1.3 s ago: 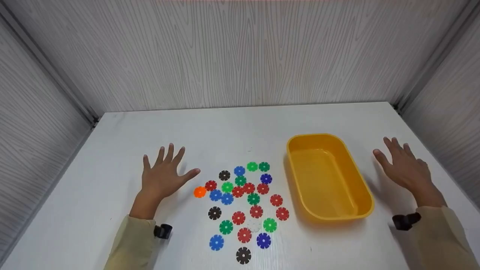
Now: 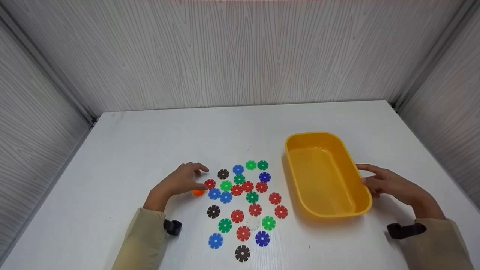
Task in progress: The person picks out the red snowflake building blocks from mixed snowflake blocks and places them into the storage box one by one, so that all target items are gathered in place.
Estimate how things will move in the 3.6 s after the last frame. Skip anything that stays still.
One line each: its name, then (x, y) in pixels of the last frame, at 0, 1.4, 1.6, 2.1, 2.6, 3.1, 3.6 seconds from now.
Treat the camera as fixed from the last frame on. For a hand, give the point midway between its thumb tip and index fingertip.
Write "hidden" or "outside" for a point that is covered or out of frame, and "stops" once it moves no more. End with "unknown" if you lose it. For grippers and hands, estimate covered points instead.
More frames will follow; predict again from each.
red snowflake block: (210, 184) (210, 184) (211, 184) (212, 183) (214, 181) (222, 171) (249, 168)
left hand: (205, 176) (209, 181) (209, 181) (211, 180) (214, 177) (221, 166) (247, 164)

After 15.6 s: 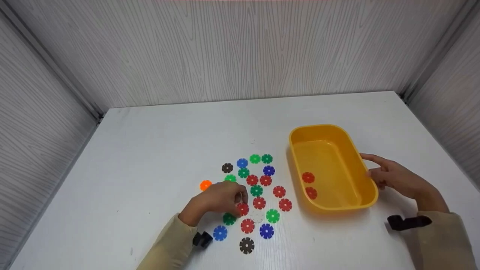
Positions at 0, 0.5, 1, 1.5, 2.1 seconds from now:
red snowflake block: (242, 209) (244, 210) (248, 200) (248, 186) (258, 181)
left hand: (241, 207) (244, 207) (247, 197) (247, 182) (256, 176)

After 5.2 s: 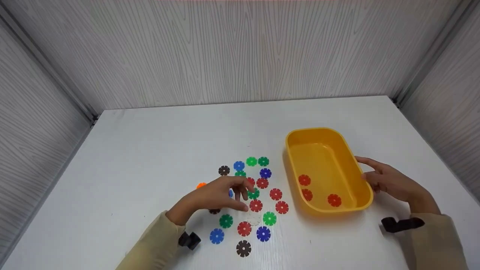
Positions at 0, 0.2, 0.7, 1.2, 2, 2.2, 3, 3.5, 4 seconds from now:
red snowflake block: (245, 229) (245, 229) (245, 229) (245, 229) (244, 230) (245, 231) (241, 226) (250, 222) (262, 198)
left hand: (248, 197) (241, 208) (240, 221) (242, 225) (241, 227) (242, 227) (238, 222) (247, 216) (261, 192)

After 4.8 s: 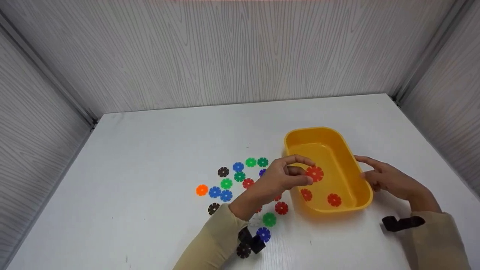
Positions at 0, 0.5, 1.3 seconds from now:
red snowflake block: (314, 174) (320, 175) (308, 192)

